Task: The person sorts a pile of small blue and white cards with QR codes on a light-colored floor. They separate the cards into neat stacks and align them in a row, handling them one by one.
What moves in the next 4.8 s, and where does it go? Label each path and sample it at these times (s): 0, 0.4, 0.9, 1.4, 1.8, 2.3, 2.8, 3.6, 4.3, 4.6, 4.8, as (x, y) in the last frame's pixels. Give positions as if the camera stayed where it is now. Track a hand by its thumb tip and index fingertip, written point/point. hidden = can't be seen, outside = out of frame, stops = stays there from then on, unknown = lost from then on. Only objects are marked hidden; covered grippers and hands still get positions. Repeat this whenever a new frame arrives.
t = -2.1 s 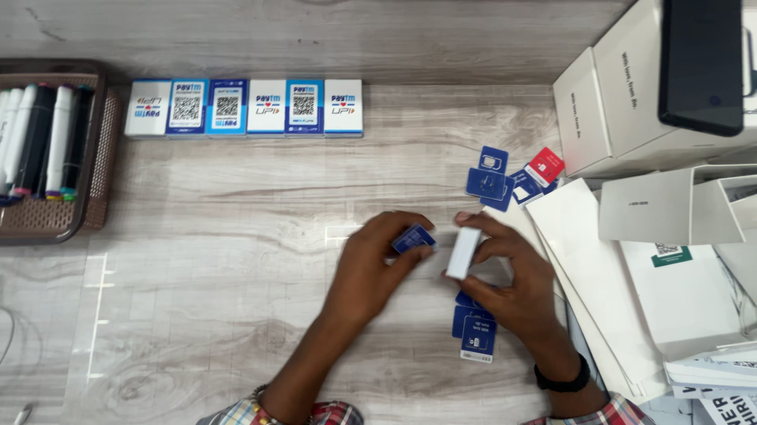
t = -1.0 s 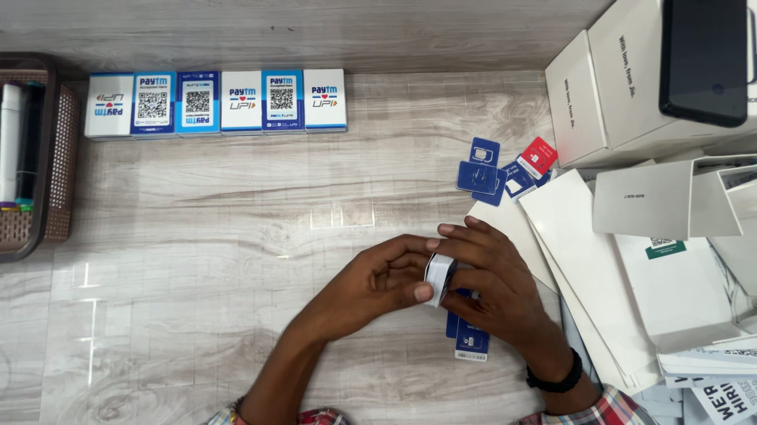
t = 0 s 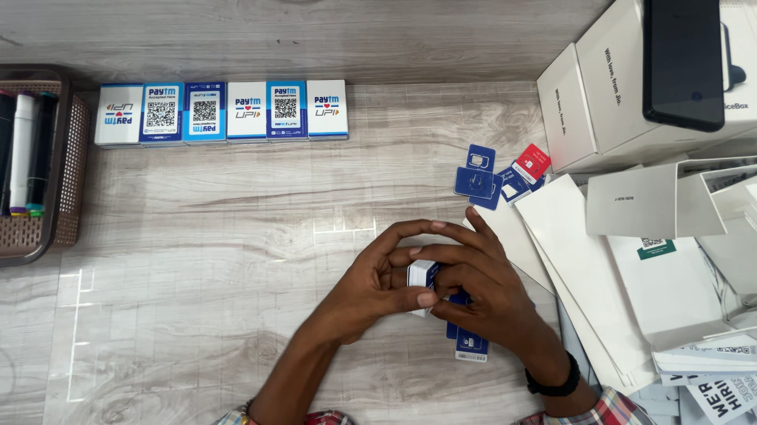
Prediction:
stack of blue SIM cards: (422, 281) (418, 288) (417, 289) (424, 280) (423, 282) (429, 247) (418, 252) (379, 87) (379, 80) stops
left hand: (434, 299)/(437, 230) (420, 288)/(428, 214) (424, 284)/(428, 217) (426, 294)/(421, 212) (426, 293)/(424, 218) (434, 262)/(415, 217) (423, 261)/(420, 210) (370, 112)/(363, 79) (349, 84)/(355, 71) (345, 86)/(354, 69) (342, 93)/(356, 65)
right hand: (419, 303)/(442, 297) (417, 308)/(442, 301) (419, 310)/(441, 302) (425, 302)/(444, 295) (424, 301)/(443, 297) (426, 264)/(444, 259) (443, 255)/(441, 225) (394, 75)/(403, 72) (385, 90)/(394, 65) (384, 94)/(392, 77) (381, 89)/(391, 65)

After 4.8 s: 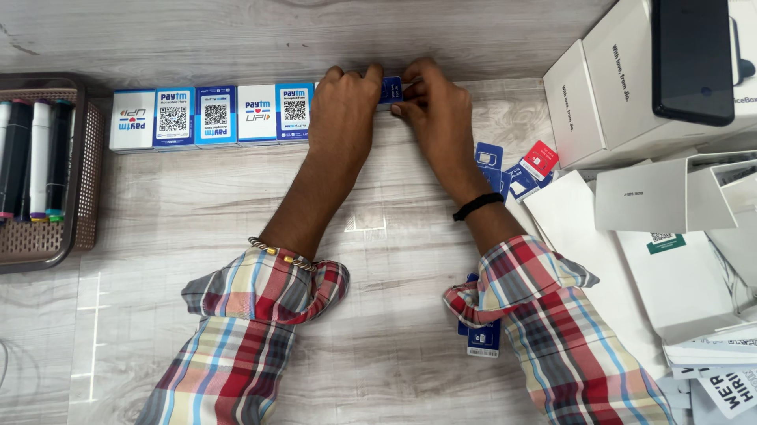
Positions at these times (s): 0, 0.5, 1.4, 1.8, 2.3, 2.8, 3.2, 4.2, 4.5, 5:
red SIM card: (539, 159) (539, 159) (539, 159) (539, 159) (539, 159) (542, 162) (487, 196) (475, 220) (459, 235) (466, 228)
blue SIM card with cutout: (489, 185) (489, 185) (489, 185) (489, 185) (489, 185) hidden hidden (414, 229) (402, 226) (412, 237)
blue SIM card: hidden hidden hidden hidden hidden hidden hidden hidden (425, 241) (447, 231)
left hand: (354, 108)/(367, 81) (360, 108)/(373, 81) (375, 104)/(379, 72) (376, 111)/(377, 75) (494, 209)/(495, 143) (524, 214)/(540, 171) (485, 233)/(479, 207) (432, 247)/(411, 210) (420, 215)/(413, 205) (445, 241)/(430, 220)
right hand: (392, 102)/(402, 79) (409, 108)/(402, 81) (399, 112)/(410, 84) (406, 118)/(420, 89) (481, 238)/(490, 219) (561, 233)/(558, 205) (567, 241)/(569, 214) (472, 218)/(478, 200) (458, 231)/(457, 213) (472, 222)/(485, 222)

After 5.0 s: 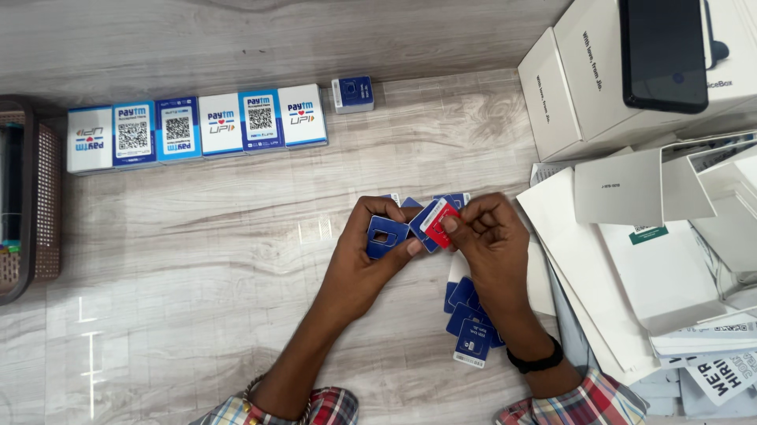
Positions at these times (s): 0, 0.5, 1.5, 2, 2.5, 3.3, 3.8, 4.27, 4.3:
red SIM card: (441, 223) (423, 229) (348, 222) hidden hidden hidden hidden hidden hidden
blue SIM card with chip: (410, 204) (410, 204) (410, 204) (410, 204) (410, 204) (410, 204) (410, 204) (408, 220) (409, 220)
blue SIM card with cutout: (386, 237) (383, 222) hidden hidden hidden hidden hidden hidden hidden
blue SIM card: (422, 227) (412, 236) (392, 255) (364, 220) hidden hidden hidden hidden hidden
blue SIM card with barcode: (393, 198) (393, 198) (393, 198) (393, 198) (387, 217) (402, 245) hidden hidden hidden
blue SIM card with cutout: (450, 202) (450, 202) (450, 202) (435, 214) (452, 215) (416, 259) hidden hidden hidden
left hand: (418, 241)/(403, 218) (381, 211)/(400, 201) (315, 205)/(356, 194) (363, 202)/(382, 186) (396, 233)/(375, 202) (409, 231)/(436, 218) (401, 226)/(402, 207) (418, 244)/(410, 200) (419, 243)/(410, 201)
right hand: (447, 217)/(461, 216) (438, 235)/(440, 224) (399, 268)/(408, 251) (425, 233)/(436, 202) (433, 230)/(446, 197) (425, 246)/(439, 233) (439, 221)/(450, 187) (440, 221)/(448, 178) (440, 221)/(448, 177)

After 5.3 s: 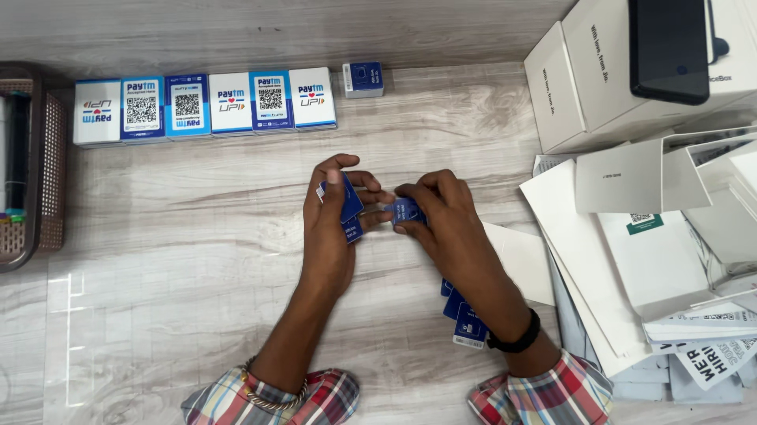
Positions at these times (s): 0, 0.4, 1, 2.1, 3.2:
blue SIM card with chip: (406, 211) (412, 218) (413, 223) (396, 228) (412, 221)
left hand: (332, 170)/(358, 164) (310, 171)/(359, 173) (347, 175)/(352, 153) (369, 191)/(385, 150) (394, 211)/(417, 176)
right hand: (395, 233)/(401, 192) (396, 237)/(408, 202) (404, 244)/(416, 214) (378, 275)/(395, 197) (394, 245)/(403, 192)

